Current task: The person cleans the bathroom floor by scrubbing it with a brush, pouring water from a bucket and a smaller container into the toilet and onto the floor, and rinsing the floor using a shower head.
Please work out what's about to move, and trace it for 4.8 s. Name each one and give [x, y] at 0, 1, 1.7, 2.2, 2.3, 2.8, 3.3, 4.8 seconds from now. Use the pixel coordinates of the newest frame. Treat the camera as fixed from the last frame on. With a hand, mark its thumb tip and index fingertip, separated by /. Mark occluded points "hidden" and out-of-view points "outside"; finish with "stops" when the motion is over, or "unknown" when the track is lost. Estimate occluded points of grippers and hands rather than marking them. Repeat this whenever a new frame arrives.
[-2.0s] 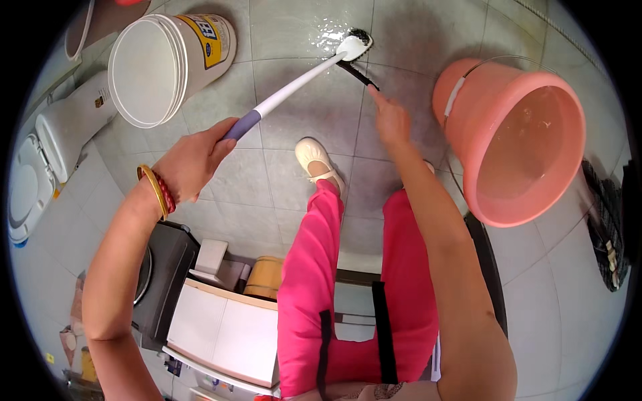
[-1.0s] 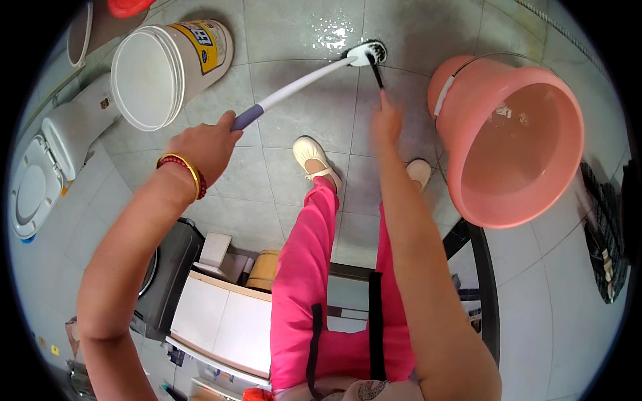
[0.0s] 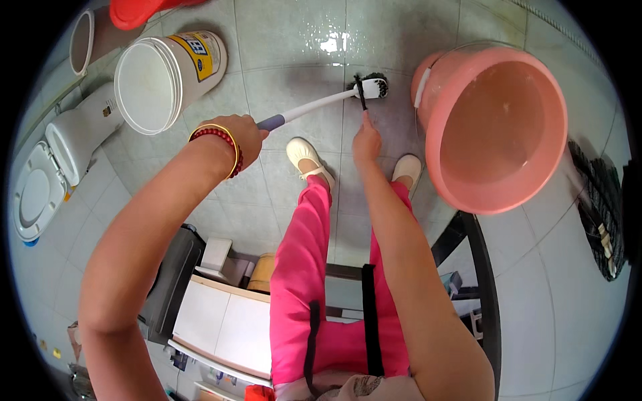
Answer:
long white scrub brush with purple grip: [319, 103] [312, 118] [319, 125] [310, 142] [304, 148] [318, 150] [354, 156] [271, 141]
slim black crevice brush: [362, 98] [372, 100] [376, 82] [372, 104] [366, 131] [367, 106] [406, 108] [356, 137]
left hand: [261, 131]/[238, 142] [259, 140]/[237, 161] [262, 147]/[249, 171] [252, 165]/[242, 181] [250, 170]/[240, 184] [260, 178]/[252, 198] [294, 177]/[288, 196] [220, 163]/[199, 163]
right hand: [365, 123]/[367, 106] [377, 129]/[377, 115] [381, 103]/[377, 93] [378, 127]/[377, 117] [370, 147]/[369, 138] [372, 131]/[370, 120] [411, 132]/[416, 124] [373, 148]/[367, 140]

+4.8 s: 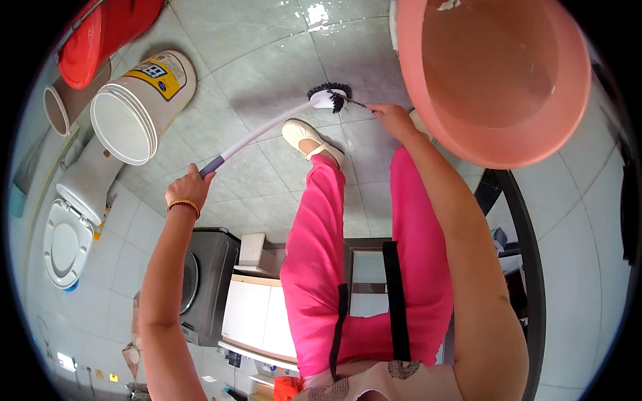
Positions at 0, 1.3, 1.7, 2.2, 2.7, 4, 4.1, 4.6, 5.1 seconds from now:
long white scrub brush with purple grip: [259, 132] [291, 145] [235, 126] [219, 47] [221, 52] [207, 75] [197, 81] [159, 114] [184, 130]
slim black crevice brush: [354, 102] [349, 96] [421, 7] [253, 36] [239, 71] [226, 103] [217, 108] [182, 136] [204, 153]
pink plastic bucket: [493, 68] [493, 68] [493, 68] [493, 68] [493, 68] [448, 27] [423, 16] [418, 12] [445, 11]
left hand: [211, 170]/[193, 175] [248, 200]/[239, 216] [240, 200]/[243, 209] [257, 124]/[269, 123] [257, 116]/[262, 121] [233, 133]/[238, 138] [227, 137]/[231, 141] [195, 161]/[202, 163] [221, 197]/[214, 192]
right hand: [375, 110]/[368, 103] [362, 113]/[360, 101] [432, 37]/[412, 42] [244, 62]/[255, 70] [537, 46]/[525, 36] [555, 46]/[559, 54] [539, 31]/[544, 39] [538, 28]/[541, 36] [554, 32]/[558, 47]

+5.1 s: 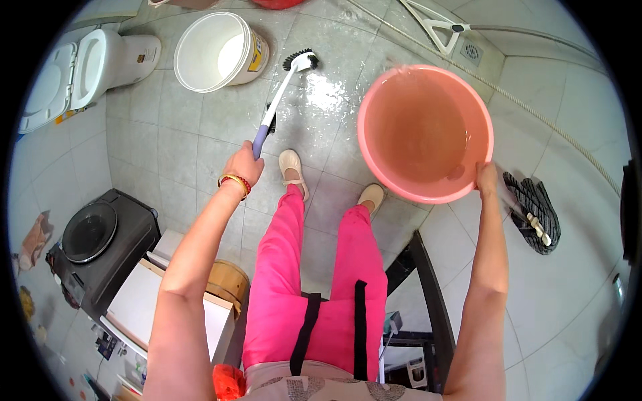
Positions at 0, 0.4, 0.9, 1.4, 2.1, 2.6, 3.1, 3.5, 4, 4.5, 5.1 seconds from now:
long white scrub brush with purple grip: [276, 100] [250, 98] [144, 113] [172, 89] [163, 57] [332, 26] [348, 30] [332, 33] [347, 33] [344, 38] [288, 51]
slim black crevice brush: [272, 122] [254, 127] [156, 111] [182, 81] [186, 64] [323, 27] [333, 38] [317, 42] [328, 42] [327, 45] hidden
pink plastic bucket: [425, 134] [421, 135] [428, 137] [438, 146] [422, 131] [403, 118] [408, 128] [406, 127] [392, 118] [376, 113] [396, 113]
white bucket with yellow label: [221, 53] [221, 53] [221, 53] [226, 57] [235, 73] [282, 80] [297, 82] [298, 82] [294, 81] [280, 78] [279, 83]
left hand: [258, 156]/[251, 150] [232, 165]/[226, 161] [182, 121]/[183, 126] [196, 80]/[198, 89] [200, 93]/[191, 97] [300, 77]/[292, 71] [316, 77]/[307, 69] [301, 70]/[297, 65] [308, 72]/[303, 67] [311, 77]/[306, 73] [276, 70]/[269, 63]
right hand: [476, 157]/[477, 165] [476, 154]/[479, 159] [481, 157]/[485, 162] [488, 165]/[490, 169] [481, 147]/[487, 151] [468, 123]/[474, 126] [470, 135]/[475, 142] [468, 133]/[474, 138] [453, 122]/[457, 130] [438, 112]/[442, 118] [459, 121]/[459, 124]

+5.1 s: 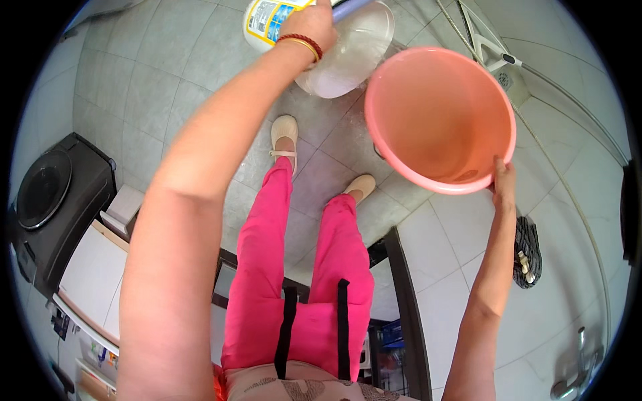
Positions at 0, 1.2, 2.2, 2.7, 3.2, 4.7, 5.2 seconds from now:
long white scrub brush with purple grip: [353, 5] [184, 37] [175, 213] [162, 257] [133, 225] [117, 217] [123, 209]
slim black crevice brush: hidden hidden [191, 227] [178, 268] [144, 239] [125, 230] [131, 221]
pink plastic bucket: [440, 120] [463, 165] [427, 170] [427, 170] [427, 170] hidden hidden
white bucket with yellow label: [321, 38] [253, 50] [244, 38] outside hidden hidden hidden
left hand: [327, 22]/[319, 10] [205, 88]/[200, 89] [210, 249]/[210, 252] [202, 297]/[202, 294] [156, 269]/[159, 267] [133, 257]/[137, 255] [139, 252]/[142, 249]
right hand: [497, 152]/[492, 153] [441, 134]/[439, 129] [287, 29]/[297, 29] outside unknown

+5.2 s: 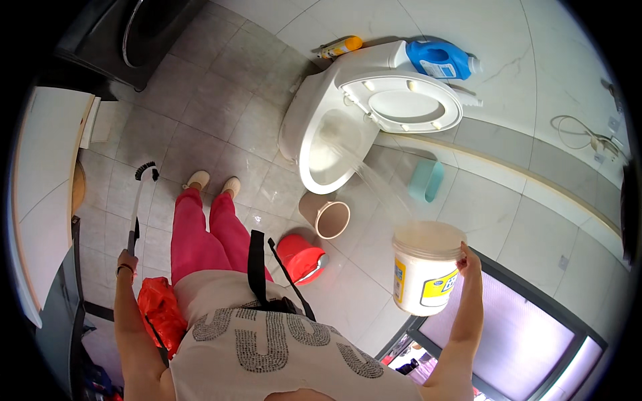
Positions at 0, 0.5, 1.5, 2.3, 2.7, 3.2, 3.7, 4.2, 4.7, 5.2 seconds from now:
long white scrub brush with purple grip: [135, 211] [132, 208] [133, 178] [136, 180] [120, 190] [108, 192] [116, 165] [124, 162] [132, 145] [125, 166]
slim black crevice brush: [137, 231] [134, 228] [123, 196] [125, 196] [113, 208] [104, 212] [109, 190] [119, 184] [124, 168] [117, 187]
white bucket with yellow label: [428, 269] [441, 263] [359, 326] [314, 343] [328, 310] [278, 191] [244, 57] [230, 46] outside outside
left hand: [132, 255]/[131, 253] [129, 253]/[127, 250] [110, 217]/[109, 215] [108, 212]/[107, 208] [102, 228]/[101, 226] [96, 236]/[94, 233] [98, 216]/[94, 211] [111, 209]/[107, 210] [108, 198]/[105, 198] [106, 215]/[103, 215]
right hand: [463, 239]/[462, 245] [477, 225]/[476, 234] [370, 325]/[364, 323] [311, 339]/[307, 340] [323, 309]/[320, 310] [313, 220]/[311, 218] [244, 100]/[241, 100] [222, 72]/[221, 73] [214, 131]/[217, 133] [240, 265]/[239, 265]

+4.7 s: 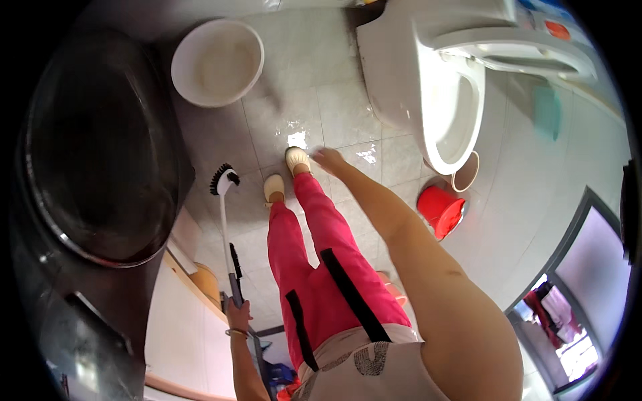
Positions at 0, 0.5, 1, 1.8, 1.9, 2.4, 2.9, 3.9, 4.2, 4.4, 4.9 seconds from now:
long white scrub brush with purple grip: [226, 243] [241, 278] [266, 291] [352, 341] [347, 346] [348, 348] [304, 337] [365, 284] [354, 284] [358, 293] [338, 334]
slim black crevice brush: [237, 269] [247, 296] [263, 303] [332, 350] [328, 355] [332, 359] [294, 351] [359, 300] [351, 297] [355, 305] [343, 341]
pink plastic bucket: [391, 289] [391, 289] [391, 289] [391, 289] [391, 289] [391, 289] [337, 312] [355, 317] [354, 308] [356, 313] [363, 324]
left hand: [244, 308]/[241, 309] [254, 321]/[250, 322] [261, 319]/[258, 322] [310, 363]/[306, 367] [305, 367]/[302, 370] [313, 380]/[310, 380] [281, 376]/[277, 377] [355, 315]/[350, 312] [346, 312]/[342, 310] [351, 321]/[348, 320] [344, 357]/[340, 355]
right hand: [299, 165]/[302, 162] [397, 273]/[394, 271] [380, 316]/[377, 312] [332, 390]/[329, 388] [328, 393]/[326, 391] [352, 363]/[351, 360] [359, 345]/[357, 343] [364, 352]/[364, 349] [370, 350]/[371, 346] [373, 357]/[374, 353] [392, 383]/[393, 379]

